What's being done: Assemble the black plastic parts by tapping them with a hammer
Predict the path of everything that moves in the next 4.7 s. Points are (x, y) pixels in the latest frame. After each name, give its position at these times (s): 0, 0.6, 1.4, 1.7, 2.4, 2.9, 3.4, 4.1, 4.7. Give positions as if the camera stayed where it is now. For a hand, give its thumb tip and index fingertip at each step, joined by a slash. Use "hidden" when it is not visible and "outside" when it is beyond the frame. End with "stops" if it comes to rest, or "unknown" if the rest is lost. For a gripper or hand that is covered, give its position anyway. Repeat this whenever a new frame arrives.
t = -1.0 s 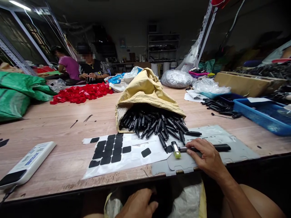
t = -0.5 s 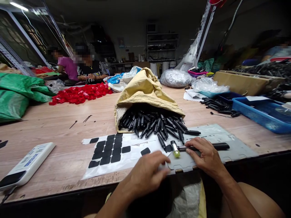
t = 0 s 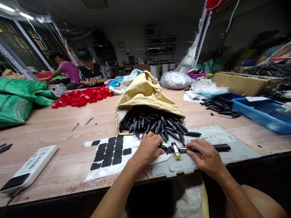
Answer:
small hammer with yellow tip and black handle: (200, 149) (200, 150) (184, 158) (191, 158) (197, 150) stops
black plastic part: (160, 147) (154, 152) (152, 150) (153, 151) (154, 151) (156, 149) stops
left hand: (163, 152)/(161, 147) (155, 155)/(155, 151) (155, 153)/(157, 152) (155, 154)/(156, 151) (155, 153)/(156, 151) (155, 150)/(157, 149) (156, 151)/(159, 152) (156, 151)/(160, 151) (157, 153)/(158, 150)
right hand: (189, 150)/(187, 148) (187, 149)/(185, 147) (172, 153)/(163, 147) (176, 151)/(169, 143) (182, 149)/(180, 146) (177, 151)/(174, 143) (162, 155)/(163, 156) (162, 155)/(163, 153) (161, 154)/(162, 152)

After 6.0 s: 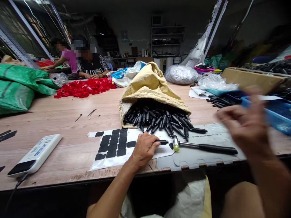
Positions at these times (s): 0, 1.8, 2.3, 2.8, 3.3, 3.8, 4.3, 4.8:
left hand: (159, 143)/(160, 144) (159, 141)/(159, 146) (158, 141)/(158, 146) (159, 142)/(160, 147) (162, 145)/(163, 146) (160, 144)/(161, 145) (162, 147)/(163, 147) (167, 208)/(174, 197)

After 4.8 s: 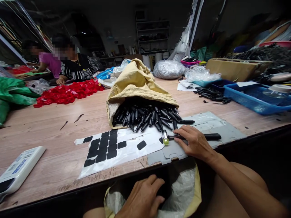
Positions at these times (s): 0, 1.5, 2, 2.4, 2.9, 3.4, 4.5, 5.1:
small hammer with yellow tip and black handle: (191, 137) (180, 148) (183, 149) (189, 141) (190, 141) (191, 141) (191, 141) (181, 148)
black plastic part: (145, 127) (150, 143) (148, 143) (150, 138) (160, 163) hidden hidden hidden
left hand: (161, 201)/(167, 189) (150, 146)/(151, 144) (149, 146)/(152, 142) (148, 138)/(148, 144) (155, 164)/(158, 167) (155, 176)/(156, 177) (152, 146)/(151, 143) (151, 147)/(150, 144)
right hand: (177, 138)/(174, 133) (165, 145)/(156, 137) (169, 143)/(161, 137) (177, 139)/(172, 136) (177, 140)/(172, 137) (176, 140)/(173, 137) (176, 139)/(173, 137) (166, 144)/(156, 137)

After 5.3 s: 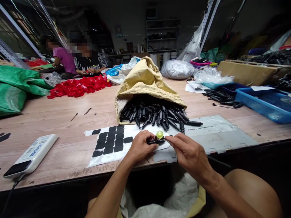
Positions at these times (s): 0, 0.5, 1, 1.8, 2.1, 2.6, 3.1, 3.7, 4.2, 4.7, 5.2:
small hammer with yellow tip and black handle: (190, 150) (197, 147) (195, 142) (197, 143) (197, 143) (197, 144) (197, 143) (197, 144) (198, 144) (191, 153) (199, 151)
black plastic part: (137, 122) (137, 122) (137, 122) (137, 122) (137, 122) (137, 122) (137, 122) (155, 141) (156, 142) (155, 142) (155, 138)
left hand: (157, 145)/(157, 142) (158, 143)/(157, 141) (153, 132)/(153, 143) (154, 135)/(151, 145) (156, 138)/(154, 146) (157, 188)/(157, 190) (139, 122)/(136, 125) (155, 144)/(153, 142) (157, 145)/(156, 142) (158, 145)/(156, 142) (155, 138)/(155, 143)
right hand: (175, 143)/(165, 136) (182, 139)/(175, 133) (178, 139)/(174, 135) (159, 142)/(164, 143) (171, 141)/(172, 136) (175, 140)/(175, 138) (175, 140)/(175, 139) (176, 138)/(176, 137) (179, 135)/(175, 127) (170, 141)/(163, 135) (177, 138)/(172, 132)

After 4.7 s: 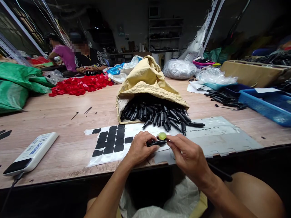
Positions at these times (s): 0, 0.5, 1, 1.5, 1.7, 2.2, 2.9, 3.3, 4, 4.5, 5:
small hammer with yellow tip and black handle: (194, 156) (201, 153) (197, 149) (198, 149) (198, 149) (198, 148) (200, 148) (205, 152) (198, 160) (202, 150) (201, 149)
black plastic part: (156, 143) (156, 139) (147, 132) (170, 182) (160, 188) hidden hidden hidden hidden hidden hidden
black plastic part: (146, 124) (146, 124) (146, 124) (146, 124) (146, 124) (145, 123) (152, 145) (157, 144) (156, 144) (154, 139) (154, 139)
left hand: (159, 146)/(157, 143) (157, 139)/(156, 144) (144, 128)/(151, 137) (169, 179)/(169, 182) (160, 192)/(158, 195) (149, 126)/(147, 127) (152, 147)/(152, 144) (157, 147)/(157, 143) (157, 147)/(157, 144) (152, 136)/(153, 146) (152, 137)/(151, 148)
right hand: (171, 143)/(164, 136) (179, 140)/(174, 134) (176, 142)/(170, 139) (175, 143)/(171, 138) (175, 143)/(171, 138) (175, 143)/(171, 138) (179, 141)/(174, 135) (182, 139)/(178, 132) (176, 144)/(169, 137) (178, 141)/(174, 138) (178, 142)/(174, 138)

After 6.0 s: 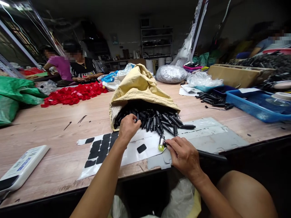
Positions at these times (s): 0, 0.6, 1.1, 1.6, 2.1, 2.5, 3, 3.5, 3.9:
small hammer with yellow tip and black handle: (191, 150) (192, 150) (192, 150) (193, 152) (195, 157) (184, 158) (184, 157) (191, 147) (192, 147)
black plastic part: (135, 121) (140, 145) (145, 142) (146, 143) (148, 145) (149, 147) (149, 147) (144, 140) (143, 140)
left hand: (139, 121)/(138, 120) (140, 144)/(141, 137) (145, 147)/(148, 139) (149, 145)/(148, 142) (150, 147)/(150, 143) (151, 150)/(151, 145) (151, 150)/(151, 146) (144, 135)/(146, 144) (142, 135)/(145, 136)
right hand: (170, 145)/(166, 141) (170, 146)/(167, 142) (171, 146)/(166, 142) (171, 146)/(166, 142) (174, 143)/(170, 138) (164, 144)/(158, 138) (163, 144)/(157, 138) (174, 146)/(168, 143) (173, 148)/(169, 144)

